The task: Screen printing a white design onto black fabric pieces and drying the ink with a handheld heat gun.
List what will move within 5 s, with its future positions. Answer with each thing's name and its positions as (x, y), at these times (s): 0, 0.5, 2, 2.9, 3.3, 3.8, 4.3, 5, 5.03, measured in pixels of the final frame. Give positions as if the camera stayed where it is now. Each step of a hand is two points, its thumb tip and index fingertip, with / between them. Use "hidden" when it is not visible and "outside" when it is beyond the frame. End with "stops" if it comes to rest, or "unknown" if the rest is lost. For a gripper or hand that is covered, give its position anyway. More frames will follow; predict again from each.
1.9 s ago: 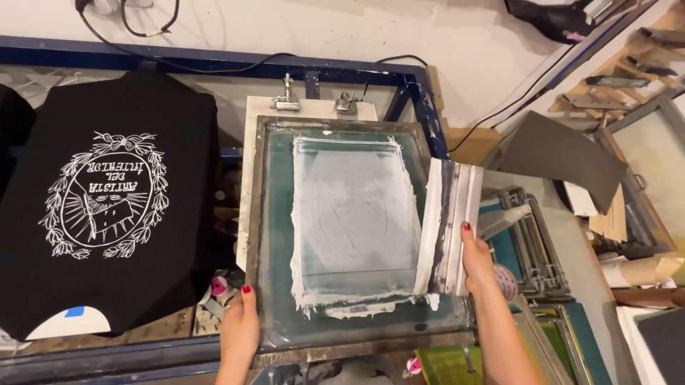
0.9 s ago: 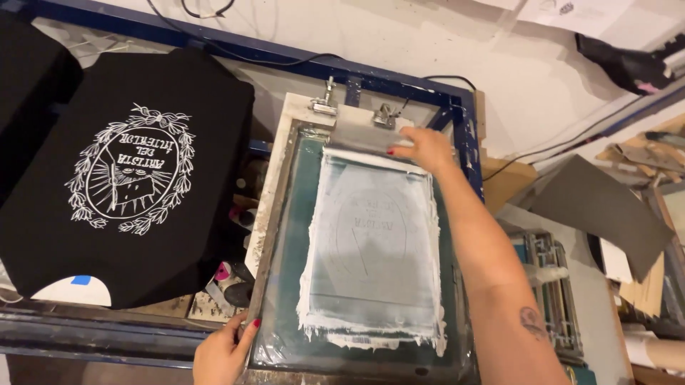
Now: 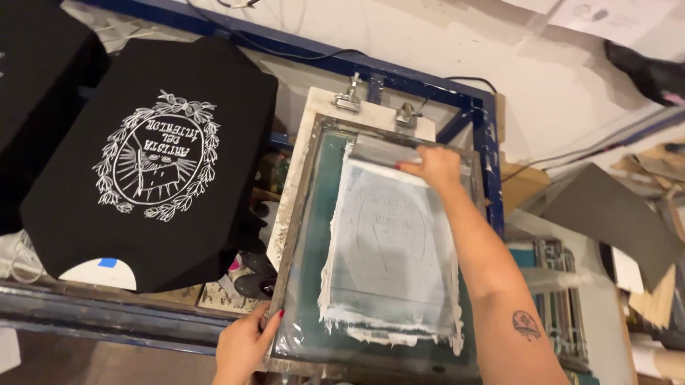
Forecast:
metal squeegee with white ink: (407, 160) (397, 300) (475, 238) (336, 241) (417, 198) (332, 233) (374, 240) (485, 281) (476, 294)
green screen printing frame: (385, 246) (393, 241) (395, 236) (393, 229) (399, 232) (389, 235) (388, 237) (375, 232) (374, 231)
right hand: (394, 167)/(425, 166) (394, 311)/(415, 300) (479, 231)/(497, 228) (334, 268)/(346, 250) (441, 233)/(449, 221) (342, 217)/(329, 228) (385, 235)/(374, 234) (474, 315)/(487, 287) (466, 324)/(478, 302)

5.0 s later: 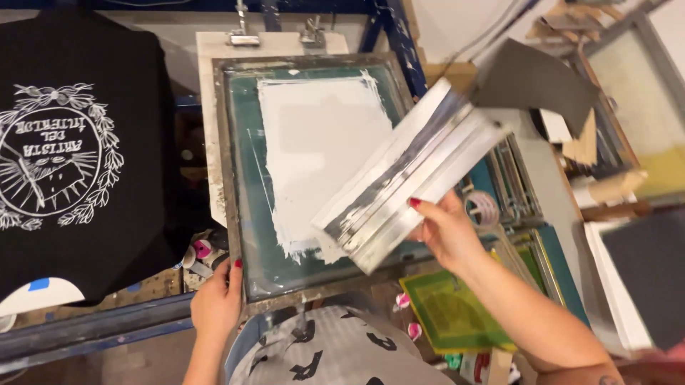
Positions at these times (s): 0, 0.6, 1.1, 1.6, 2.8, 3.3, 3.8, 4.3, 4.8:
metal squeegee with white ink: (412, 176) (379, 276) (384, 272) hidden hidden hidden hidden hidden hidden
green screen printing frame: (324, 169) (338, 166) (345, 164) (371, 131) stops
left hand: (235, 266)/(236, 262) (244, 274)/(235, 256) (260, 272)/(246, 251) (122, 311)/(128, 286) unknown
right hand: (411, 205)/(417, 183) (376, 284)/(388, 287) (391, 284)/(378, 294) (285, 305)/(303, 307) outside unknown

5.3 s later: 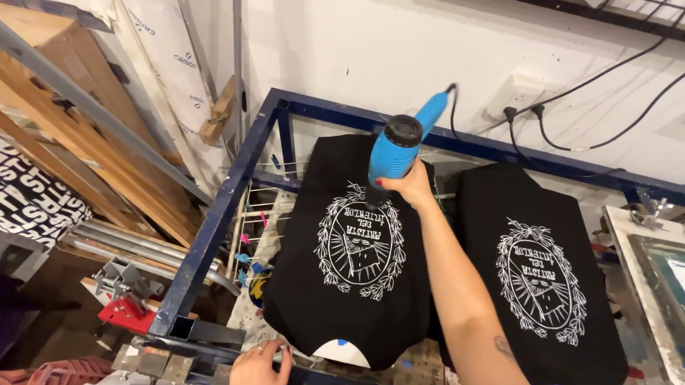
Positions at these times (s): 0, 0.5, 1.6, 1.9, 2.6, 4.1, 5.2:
blue heat gun: (396, 150) (414, 162) (443, 217) (437, 209) (379, 170) (402, 228) (410, 238)
right hand: (376, 180)/(390, 152) (392, 190)/(401, 167) (418, 248)/(431, 216) (410, 235)/(428, 204) (361, 202)/(367, 177) (381, 265)/(389, 229) (394, 280)/(397, 233)

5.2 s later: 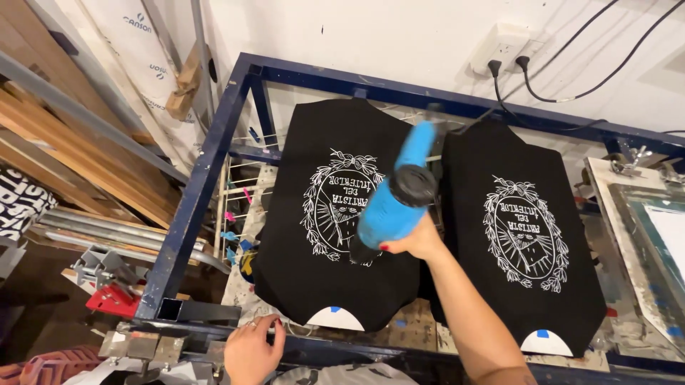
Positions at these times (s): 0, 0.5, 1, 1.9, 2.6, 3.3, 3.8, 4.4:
blue heat gun: (396, 203) (342, 157) (374, 107) (377, 148) (452, 204) (560, 223) (580, 215) (607, 222)
left hand: (278, 323)/(278, 320) (281, 327)/(281, 321) (280, 325)/(281, 322) (289, 321)/(287, 318) (284, 326)/(282, 320) (333, 336)/(327, 335) (356, 330)/(350, 346) (350, 328)/(341, 341)
right hand: (382, 247)/(383, 200) (321, 193)/(331, 156) (350, 140)/(370, 110) (350, 176)/(377, 138) (426, 240)/(441, 196) (560, 265)/(543, 217) (560, 244)/(563, 206) (584, 253)/(589, 215)

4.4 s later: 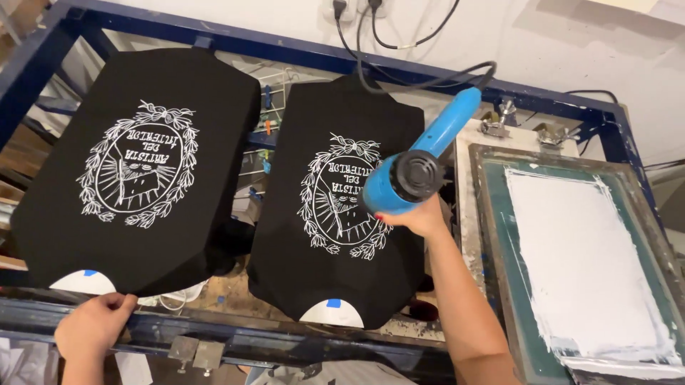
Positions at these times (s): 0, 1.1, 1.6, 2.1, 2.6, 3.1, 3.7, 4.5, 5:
blue heat gun: (407, 180) (438, 141) (417, 110) (376, 94) (350, 109) (394, 133) (453, 174) (351, 168) (349, 85)
right hand: (379, 215)/(392, 172) (409, 179)/(425, 148) (388, 145)/(415, 106) (351, 129)/(369, 93) (327, 147)/(346, 105) (369, 172)/(381, 135) (422, 212)/(436, 176) (337, 210)/(339, 174) (323, 123)/(345, 80)

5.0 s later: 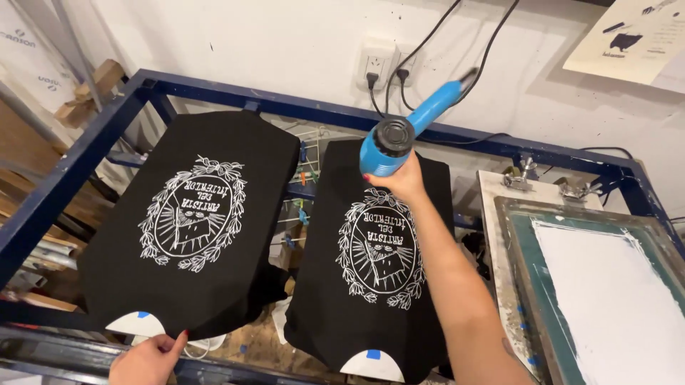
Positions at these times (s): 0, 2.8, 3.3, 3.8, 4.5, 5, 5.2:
green screen printing frame: (605, 305) (605, 305) (605, 305) (605, 305) (591, 311) (592, 307) (566, 281)
blue heat gun: (389, 145) outside hidden hidden hidden hidden hidden
right hand: (366, 178)/(386, 141) (166, 43)/outside (429, 341)/(454, 326) outside outside outside outside

